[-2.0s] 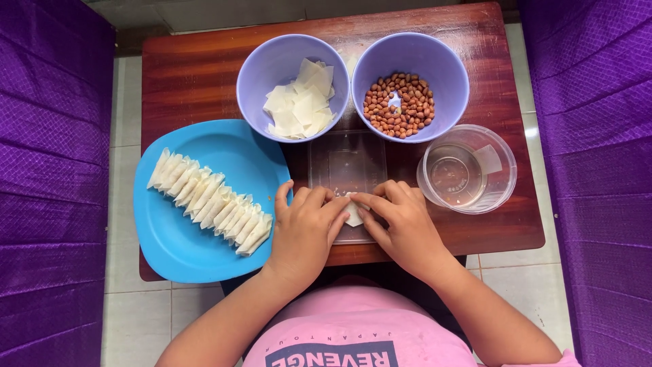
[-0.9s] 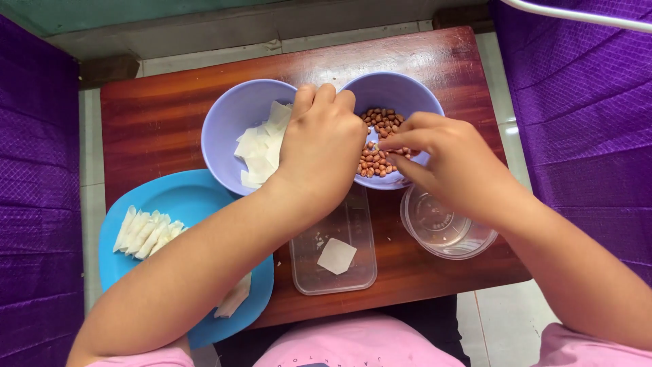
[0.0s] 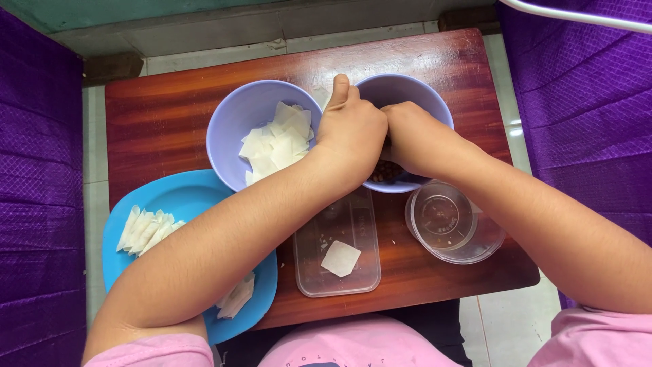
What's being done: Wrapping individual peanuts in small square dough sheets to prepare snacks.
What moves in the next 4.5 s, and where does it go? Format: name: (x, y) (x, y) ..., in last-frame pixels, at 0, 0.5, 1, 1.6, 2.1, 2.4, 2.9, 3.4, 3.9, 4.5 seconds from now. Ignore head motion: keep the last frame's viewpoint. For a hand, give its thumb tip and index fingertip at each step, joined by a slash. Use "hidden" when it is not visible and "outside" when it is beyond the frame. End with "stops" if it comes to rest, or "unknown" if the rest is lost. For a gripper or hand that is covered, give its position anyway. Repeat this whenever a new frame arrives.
left hand: (355, 135)/(359, 137) (351, 134)/(364, 139) (353, 306)/(352, 290) (336, 277)/(334, 271) (335, 275)/(338, 265) (337, 273)/(334, 269) (337, 273)/(337, 269) (336, 273)/(334, 274) (334, 276)/(333, 277) (335, 273)/(336, 269)
right hand: (369, 147)/(385, 148) (390, 137)/(404, 140) (368, 297)/(361, 274) (346, 272)/(343, 262) (346, 269)/(343, 258) (347, 272)/(340, 260) (348, 267)/(342, 260) (348, 267)/(341, 262) (346, 269)/(342, 266) (346, 264)/(345, 262)

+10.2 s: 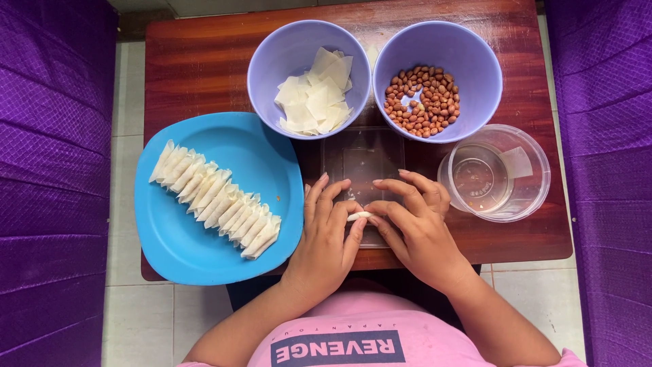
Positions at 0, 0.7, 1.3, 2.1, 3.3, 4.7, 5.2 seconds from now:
small square white dough sheet: (359, 216) (358, 216) (368, 224) hidden (215, 219) (222, 210) (223, 212)
left hand: (363, 220)/(358, 216) (364, 222)/(362, 209) (366, 232)/(366, 227) (306, 268)/(304, 262) (212, 224)/(205, 220) (223, 220)/(214, 213) (220, 219)/(212, 210)
right hand: (373, 216)/(370, 209) (373, 220)/(367, 213) (374, 227)/(372, 224) (314, 274)/(313, 264) (225, 216)/(221, 211) (231, 205)/(228, 204) (233, 207)/(234, 206)

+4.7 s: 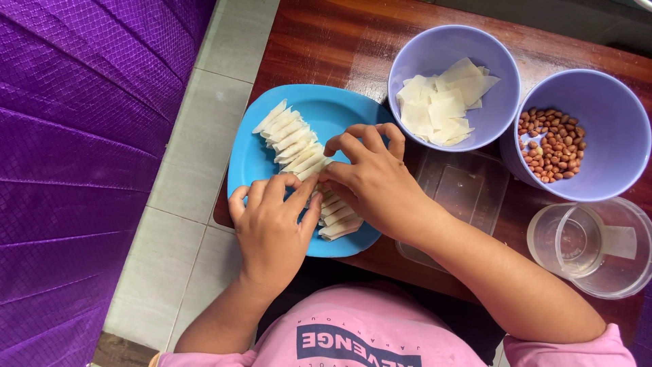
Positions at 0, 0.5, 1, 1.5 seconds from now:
right hand: (330, 181)/(329, 180) (330, 183)/(332, 182) (329, 182)/(328, 181) (340, 168)/(335, 166)

